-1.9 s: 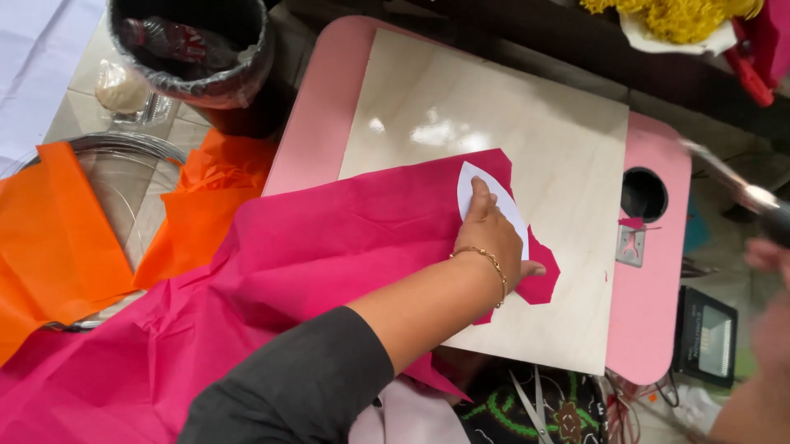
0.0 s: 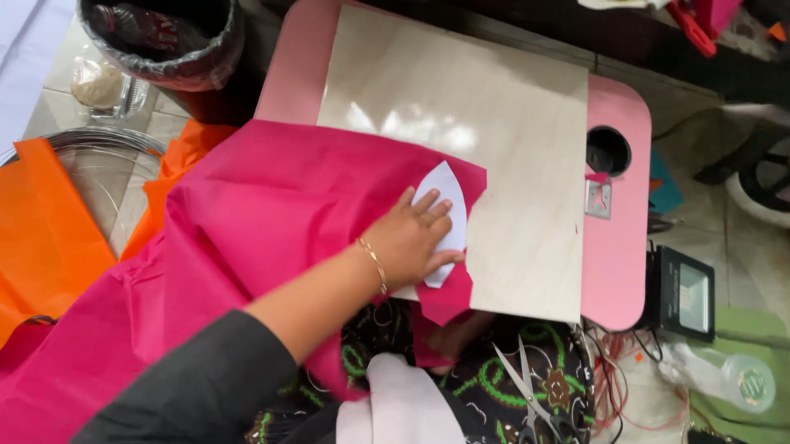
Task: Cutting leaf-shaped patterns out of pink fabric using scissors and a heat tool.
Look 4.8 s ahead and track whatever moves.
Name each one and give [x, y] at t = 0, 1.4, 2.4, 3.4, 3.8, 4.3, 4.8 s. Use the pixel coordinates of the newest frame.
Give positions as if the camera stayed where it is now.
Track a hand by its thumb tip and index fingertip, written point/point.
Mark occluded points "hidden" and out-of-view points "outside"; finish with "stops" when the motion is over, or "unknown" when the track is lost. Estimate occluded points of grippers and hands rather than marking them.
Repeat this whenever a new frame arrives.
blue soldering iron: hidden [443, 153] [475, 146] [524, 119] [541, 143] [461, 155] [443, 159]
large pink fabric sheet: [259, 222] [251, 269] [209, 177] [204, 182] [197, 177] stops
white paper leaf template: [444, 220] [440, 235] [440, 235] [448, 214] [442, 212] [432, 208] [432, 208]
left hand: [461, 262]/[446, 222] [157, 317]/[83, 267] [422, 275]/[419, 238] [464, 260]/[447, 228] [456, 256]/[450, 230] [495, 280]/[452, 228] [501, 285]/[451, 229]
right hand: [755, 137]/[748, 121] [456, 157]/[456, 152] [485, 154]/[486, 151] [539, 128]/[540, 121] [554, 138]/[563, 132] [468, 153]/[474, 142] [445, 160]/[442, 157]

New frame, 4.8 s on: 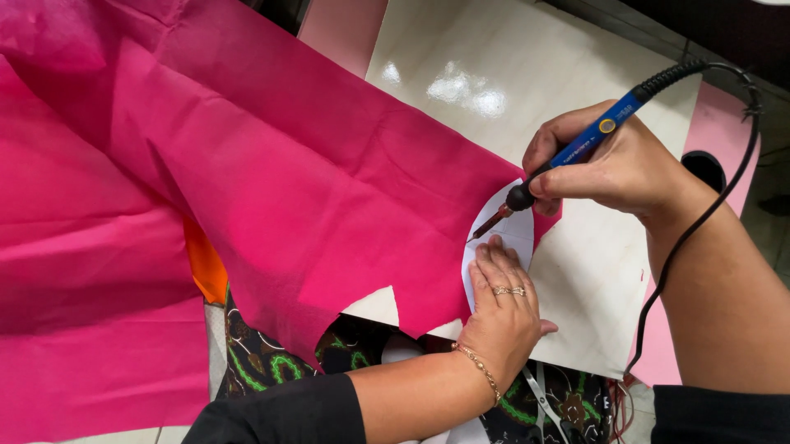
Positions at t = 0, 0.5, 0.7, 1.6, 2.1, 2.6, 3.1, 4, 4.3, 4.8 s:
blue soldering iron: [533, 186] [524, 178] [519, 176] [513, 176] [512, 172] [517, 164] [521, 159] [527, 152] stops
left hand: [554, 323]/[510, 255] [556, 324]/[513, 255] [556, 325]/[512, 255] [559, 327]/[512, 256] [559, 326]/[512, 255] [560, 327]/[511, 255] [562, 326]/[512, 257] [569, 316]/[510, 243] stops
right hand: [536, 189]/[533, 183] [526, 178]/[524, 175] [521, 177]/[519, 175] [516, 174]/[513, 174] [516, 169]/[512, 168] [519, 162]/[515, 158] [528, 155]/[520, 151] [535, 148]/[527, 145] stops

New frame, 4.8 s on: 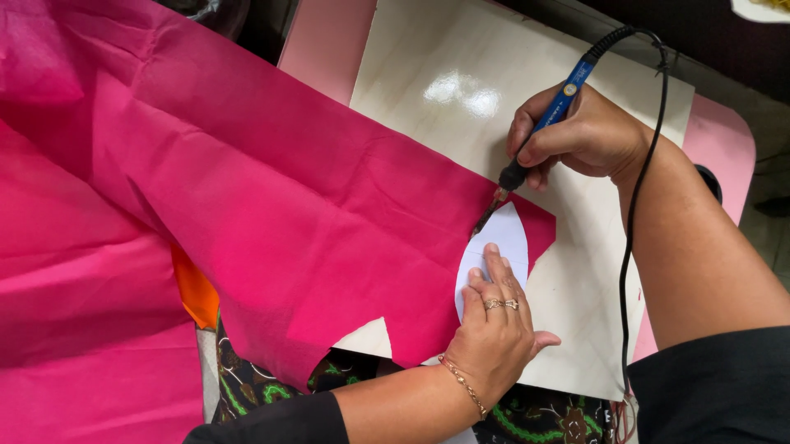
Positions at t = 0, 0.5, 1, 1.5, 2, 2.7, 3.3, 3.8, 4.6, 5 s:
blue soldering iron: [520, 166] [527, 161] [534, 157] [539, 152] [544, 151] [550, 150] [554, 147] [558, 147] [566, 142] [570, 140]
left hand: [564, 337]/[502, 262] [565, 336]/[503, 262] [566, 336]/[503, 263] [569, 327]/[504, 253] [568, 322]/[505, 250] [566, 313]/[505, 239] [564, 311]/[506, 239] stops
right hand: [526, 162]/[518, 159] [534, 156]/[527, 155] [542, 150]/[535, 147] [547, 146]/[541, 141] [552, 146]/[546, 140] [559, 142]/[553, 136] [565, 140]/[557, 133] [571, 138]/[563, 133] [577, 135]/[571, 128] [581, 134]/[574, 128]

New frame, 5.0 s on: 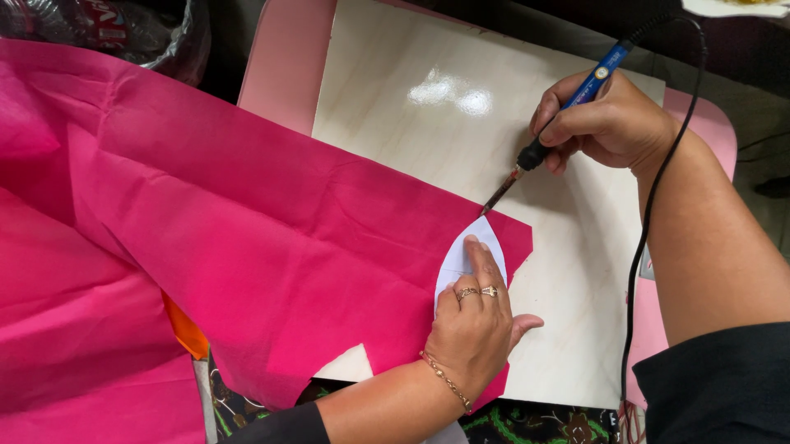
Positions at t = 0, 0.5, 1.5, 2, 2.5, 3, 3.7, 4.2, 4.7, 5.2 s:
blue soldering iron: [538, 148] [542, 146] [660, 111] [770, 392] outside [453, 412] [435, 388] [433, 380] [431, 380] [428, 385]
left hand: [546, 318]/[482, 247] [545, 317]/[481, 247] [498, 296]/[482, 245] [452, 277]/[460, 266] [452, 276]/[463, 248] [449, 273]/[466, 250] [454, 259]/[468, 255] [455, 258]/[468, 254] [455, 265]/[469, 254] [454, 252]/[469, 256]
right hand: [548, 141]/[541, 135] [553, 139]/[544, 135] [689, 117]/[686, 116] outside outside [447, 420]/[457, 426] [439, 390]/[441, 397] [440, 389]/[439, 392] [439, 388]/[438, 393] [437, 395]/[436, 400]

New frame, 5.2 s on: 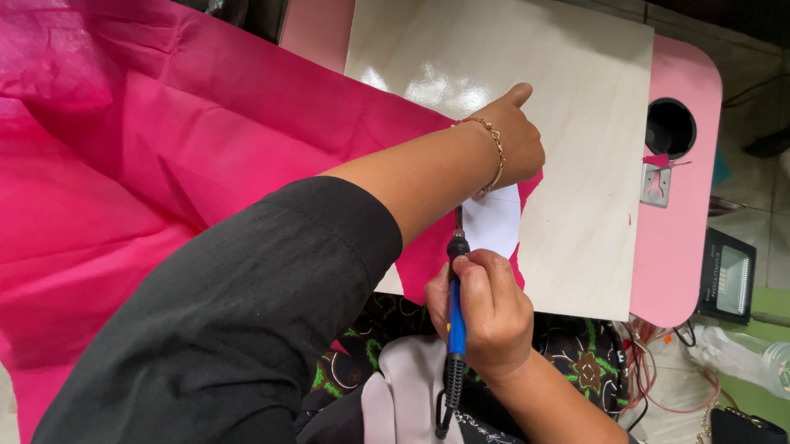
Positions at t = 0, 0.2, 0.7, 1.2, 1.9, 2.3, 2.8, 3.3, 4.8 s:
blue soldering iron: [457, 259] [457, 261] [457, 268] [457, 272] [457, 261] [456, 255] [455, 249] [454, 252] [446, 272]
right hand: [465, 267]/[464, 270] [464, 269]/[464, 271] [464, 276]/[464, 279] [465, 279]/[464, 282] [466, 279]/[464, 275] [461, 266]/[461, 265] [461, 258]/[459, 258] [460, 264]/[457, 261] [450, 281]/[453, 287]

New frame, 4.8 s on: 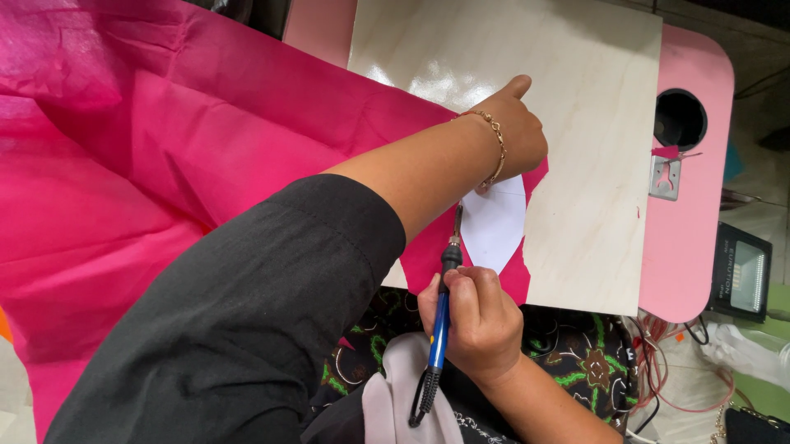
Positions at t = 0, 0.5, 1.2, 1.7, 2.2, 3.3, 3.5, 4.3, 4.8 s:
blue soldering iron: [449, 268] [452, 269] [455, 274] [458, 279] [460, 286] [468, 298] [469, 299] stops
left hand: [475, 185]/[485, 168] [472, 186]/[483, 167] [472, 186]/[485, 165] [469, 193]/[481, 169] [466, 200]/[481, 170] [464, 196]/[480, 171] [463, 201]/[478, 171] [461, 212]/[479, 175] [462, 212]/[478, 175]
right hand: [453, 277]/[456, 283] [454, 278]/[460, 284] [450, 283]/[464, 288] [451, 288]/[465, 292] [453, 294]/[468, 299] [460, 308]/[475, 310] [464, 309]/[478, 311] [467, 308]/[483, 311] [470, 310]/[484, 315]

